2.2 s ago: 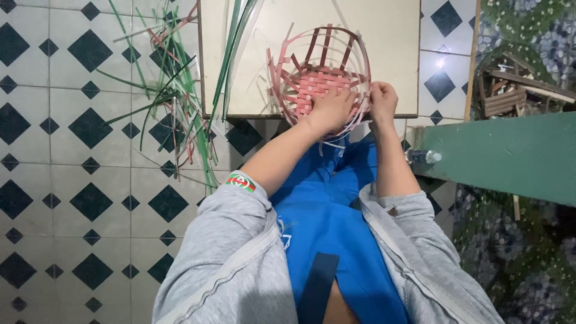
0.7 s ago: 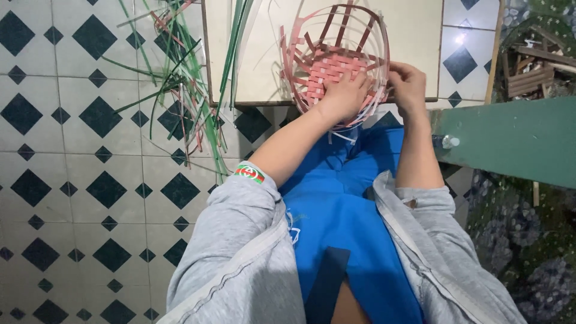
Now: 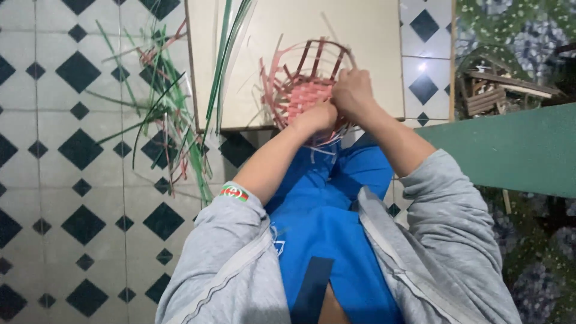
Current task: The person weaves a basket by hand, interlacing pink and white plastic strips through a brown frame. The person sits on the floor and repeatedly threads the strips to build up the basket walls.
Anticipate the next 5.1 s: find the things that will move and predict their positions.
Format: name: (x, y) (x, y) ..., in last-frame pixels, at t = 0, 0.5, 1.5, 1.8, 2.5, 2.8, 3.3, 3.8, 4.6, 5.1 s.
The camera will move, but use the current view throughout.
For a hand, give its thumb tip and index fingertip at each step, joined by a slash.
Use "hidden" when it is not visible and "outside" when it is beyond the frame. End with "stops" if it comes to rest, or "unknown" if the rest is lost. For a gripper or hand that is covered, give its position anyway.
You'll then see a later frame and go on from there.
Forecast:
left hand: (332, 119)/(331, 121) (326, 126)/(328, 122) (323, 130)/(322, 120) (327, 128)/(320, 124) (330, 112)/(328, 115) (328, 108)/(339, 97) (335, 109)/(339, 99) (329, 103)/(342, 84) (340, 93)/(343, 89) (331, 107)/(334, 81)
right hand: (338, 89)/(341, 88) (334, 80)/(340, 87) (321, 83)/(324, 85) (321, 76)/(324, 80) (332, 84)/(333, 84) (341, 68)/(328, 59) (349, 76)/(343, 77) (367, 63)/(359, 58) (336, 80)/(335, 84) (330, 81)/(332, 85)

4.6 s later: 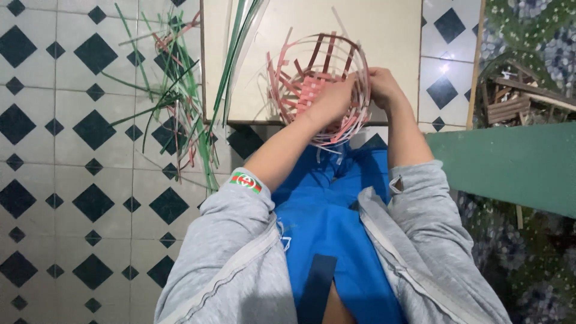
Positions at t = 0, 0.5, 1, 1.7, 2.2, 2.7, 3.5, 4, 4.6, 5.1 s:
left hand: (355, 89)/(358, 85) (345, 102)/(350, 75) (345, 101)/(349, 73) (349, 99)/(354, 81) (350, 108)/(354, 78) (352, 110)/(353, 79) (327, 103)/(339, 87) (330, 86)/(342, 75) (322, 75)/(330, 72) (322, 74)/(325, 73)
right hand: (352, 75)/(351, 79) (345, 75)/(348, 79) (346, 76)/(349, 81) (347, 75)/(349, 79) (348, 72)/(350, 80) (345, 74)/(352, 81) (346, 75)/(342, 79) (349, 70)/(350, 71) (359, 92)/(360, 89) (365, 91)/(364, 88)

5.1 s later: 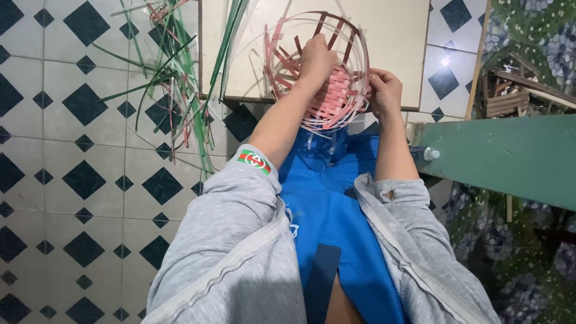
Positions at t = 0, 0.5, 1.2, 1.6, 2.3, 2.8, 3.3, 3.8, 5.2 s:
pink woven plastic basket: (318, 75) (317, 75) (319, 79) (316, 82) (322, 87) (319, 88) (322, 85) (324, 84) (320, 88)
left hand: (324, 54)/(328, 53) (322, 60)/(326, 48) (318, 68)/(321, 65) (319, 108)/(324, 67) (320, 124)/(328, 115) (320, 123)/(328, 115) (326, 117)/(332, 112) (326, 117)/(335, 104) (316, 92)/(325, 89)
right hand: (367, 74)/(366, 71) (371, 73)/(367, 72) (338, 58)/(337, 63) (337, 61)/(339, 63) (336, 70)/(338, 68) (333, 71)/(332, 67) (316, 58)/(316, 54) (315, 56)/(314, 59) (350, 36)/(342, 43)

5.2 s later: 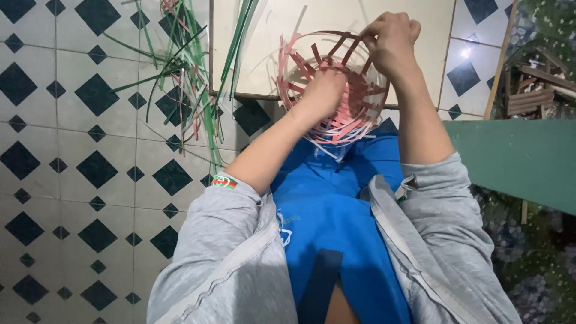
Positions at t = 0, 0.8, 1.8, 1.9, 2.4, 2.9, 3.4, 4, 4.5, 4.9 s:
left hand: (329, 93)/(338, 89) (349, 93)/(349, 52) (349, 95)/(348, 56) (350, 93)/(345, 58) (354, 57)/(354, 63) (351, 60)/(354, 66) (351, 60)/(352, 69) (345, 58)/(344, 50) (350, 57)/(345, 48) (355, 57)/(357, 57)
right hand: (367, 33)/(358, 41) (371, 42)/(366, 45) (367, 43)/(364, 43) (363, 45)/(361, 44) (369, 43)/(363, 41) (379, 46)/(369, 43) (366, 45)/(362, 50) (366, 36)/(358, 39) (362, 44)/(361, 37) (358, 49)/(362, 35)

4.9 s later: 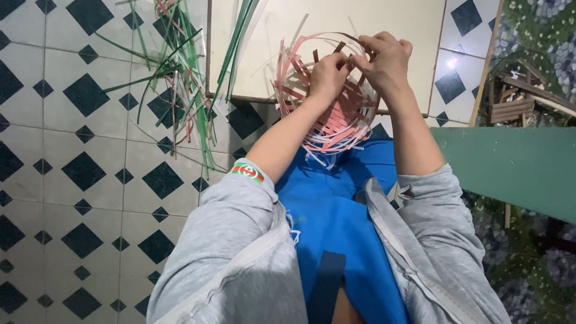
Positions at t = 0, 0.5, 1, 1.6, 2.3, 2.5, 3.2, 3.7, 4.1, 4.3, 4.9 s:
pink woven plastic basket: (328, 95) (326, 96) (328, 95) (330, 99) (329, 99) (329, 101) (329, 104) (330, 109) (330, 108) stops
left hand: (350, 62)/(352, 62) (352, 60)/(349, 57) (352, 55)/(353, 56) (354, 61)/(357, 59) (350, 53)/(338, 56) (340, 49)/(337, 58) (346, 45)/(344, 49) (334, 51)/(340, 51) (338, 48)/(342, 51) (342, 52)/(344, 53) (337, 40)/(343, 45)
right hand: (354, 54)/(358, 41) (369, 50)/(365, 35) (371, 52)/(365, 50) (367, 55)/(360, 53) (366, 59)/(363, 58) (369, 59)/(362, 60) (359, 59)/(358, 61) (359, 63)/(356, 59) (361, 64)/(359, 60) (363, 64)/(359, 56) (367, 51)/(363, 58)

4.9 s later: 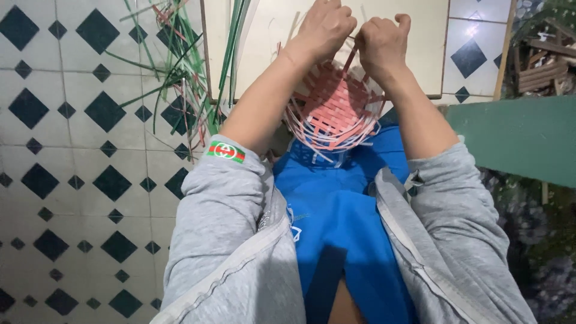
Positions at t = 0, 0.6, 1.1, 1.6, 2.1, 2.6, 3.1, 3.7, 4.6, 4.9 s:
left hand: (333, 27)/(340, 32) (320, 25)/(319, 12) (304, 24)/(312, 30) (317, 20)/(319, 28) (319, 14)/(324, 27) (318, 12)/(325, 23) (227, 134)/(233, 138) (286, 151)/(279, 146) (258, 170)/(267, 177) (268, 167)/(274, 175)
right hand: (366, 35)/(363, 43) (355, 32)/(356, 11) (349, 25)/(343, 37) (344, 35)/(347, 39) (345, 28)/(354, 2) (358, 22)/(349, 34) (340, 15)/(342, 4) (342, 21)/(345, 15) (401, 54)/(400, 52) (406, 56)/(401, 53)

